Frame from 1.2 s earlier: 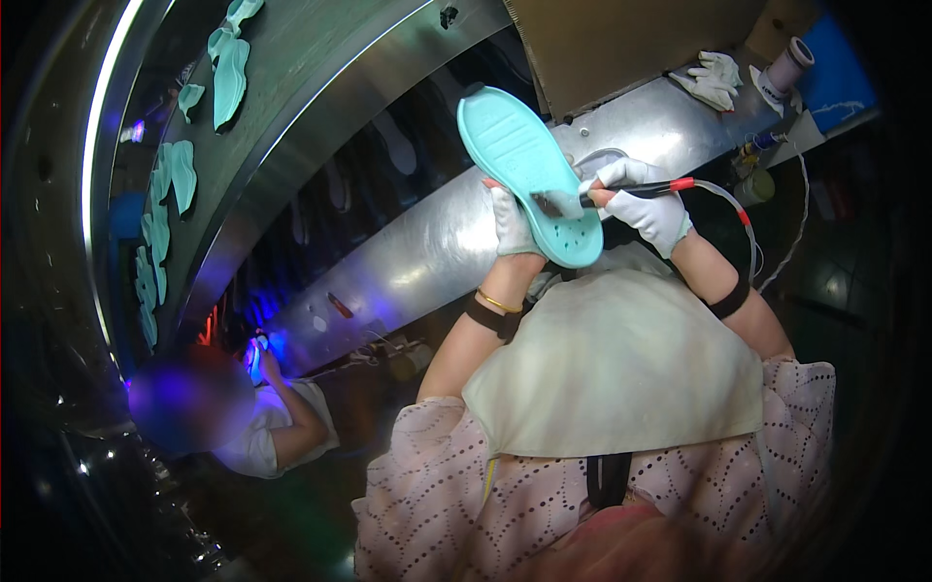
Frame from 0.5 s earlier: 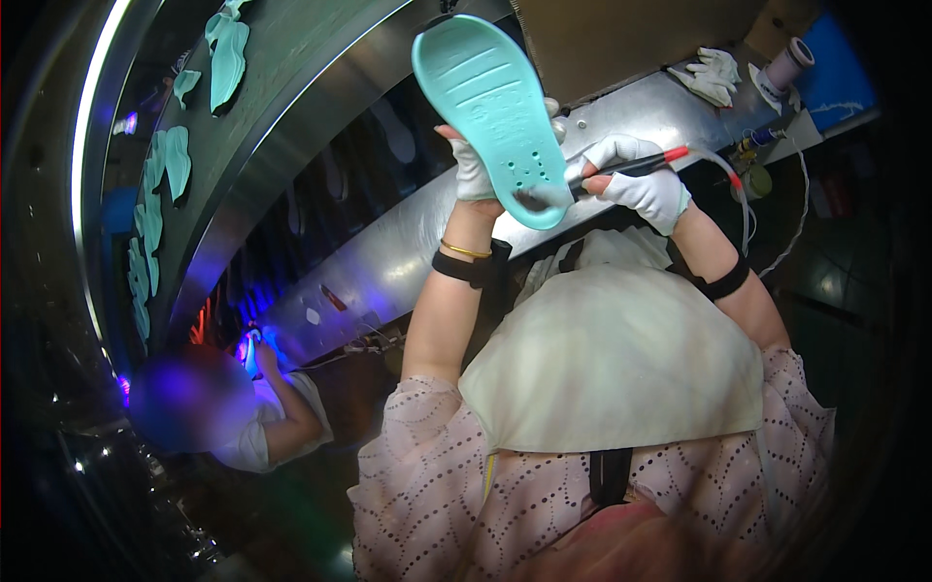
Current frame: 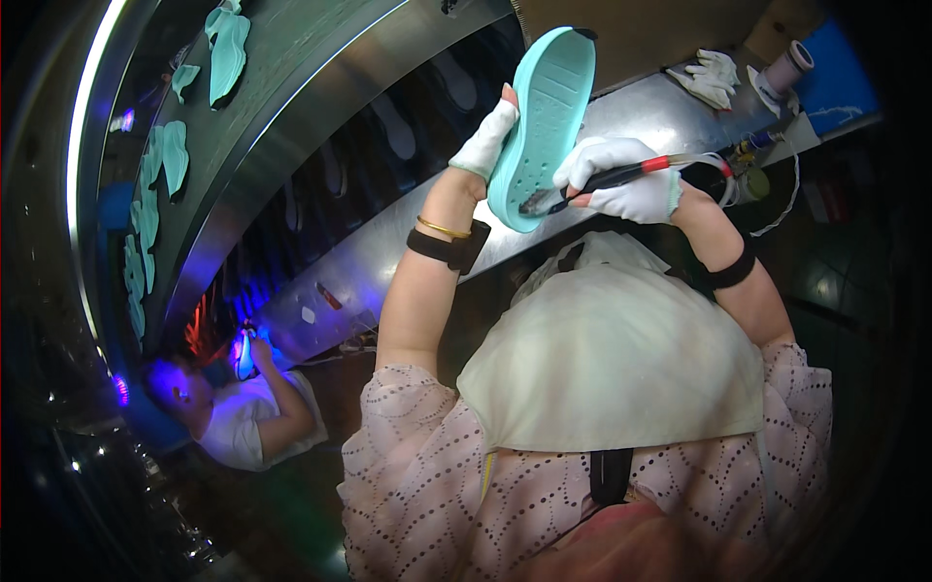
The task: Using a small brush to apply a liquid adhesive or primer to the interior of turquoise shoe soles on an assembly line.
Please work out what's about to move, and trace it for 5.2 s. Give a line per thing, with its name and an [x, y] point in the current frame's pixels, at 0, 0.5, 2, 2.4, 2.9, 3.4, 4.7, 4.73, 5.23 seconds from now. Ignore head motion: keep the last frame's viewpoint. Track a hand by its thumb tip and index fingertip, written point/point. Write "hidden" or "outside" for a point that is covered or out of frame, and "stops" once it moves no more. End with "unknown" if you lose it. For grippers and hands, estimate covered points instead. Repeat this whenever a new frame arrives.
turquoise shoe sole: [542, 128] [544, 139] [540, 139] [536, 140] [558, 115] [552, 139] [565, 132] [562, 124] [553, 87]
red-taped brush with feed tube: [600, 180] [615, 155] [609, 178] [615, 197] [620, 191] [607, 188] [612, 178] [608, 177] [604, 204]
left hand: [500, 91]/[545, 107] [523, 89]/[550, 111] [489, 123]/[538, 98] [477, 122]/[536, 102] [499, 140]/[560, 118] [499, 162]/[548, 141] [502, 145]/[547, 133] [501, 139]/[548, 127] [476, 104]/[562, 89]
right hand: [583, 208]/[587, 195] [598, 177]/[602, 171] [592, 183]/[590, 174] [593, 197]/[594, 192] [600, 186]/[599, 181] [588, 192]/[588, 188] [590, 174]/[588, 175] [592, 173]/[589, 173] [585, 206]/[583, 196]

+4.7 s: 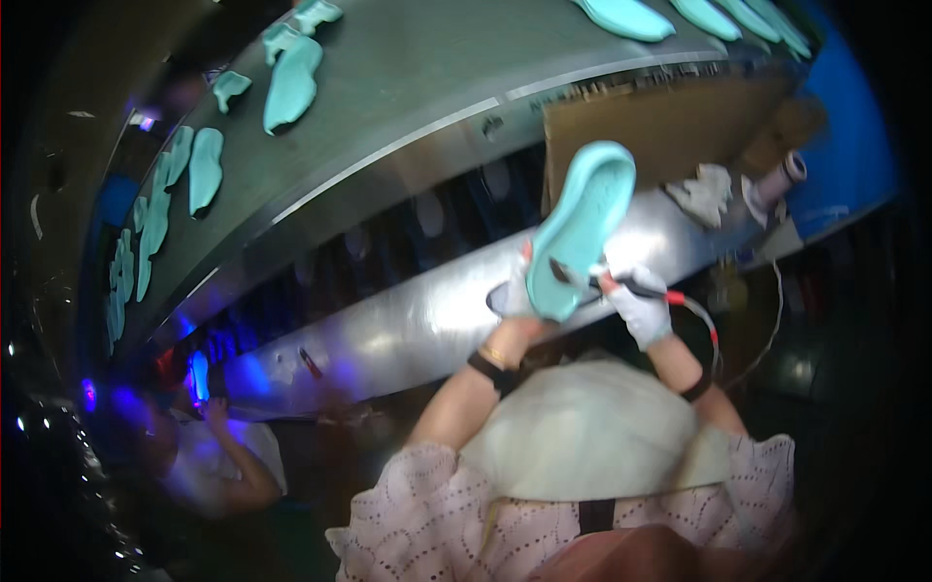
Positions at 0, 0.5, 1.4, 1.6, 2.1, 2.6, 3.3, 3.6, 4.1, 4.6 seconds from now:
turquoise shoe sole: [580, 230] [587, 200] [608, 260] [608, 263] [583, 225] [579, 231] [573, 239] [569, 236] [565, 248] [558, 246]
red-taped brush with feed tube: [615, 284] [612, 309] [616, 310] [615, 301] [609, 320] [642, 275] [638, 310] [647, 283] [604, 326] [637, 309]
left hand: [524, 237]/[565, 231] [519, 206]/[592, 202] [567, 222]/[583, 223] [570, 222]/[586, 225] [541, 215]/[593, 223] [520, 233]/[570, 222] [521, 242]/[567, 230] [515, 240]/[568, 231] [507, 249]/[567, 244] [516, 235]/[551, 229]
right hand: [601, 279]/[598, 278] [595, 310]/[594, 301] [599, 331]/[600, 314] [603, 325]/[602, 307] [593, 315]/[592, 311] [641, 263]/[630, 260] [625, 322]/[626, 312] [637, 294]/[639, 284] [586, 339]/[587, 319] [663, 296]/[641, 287]

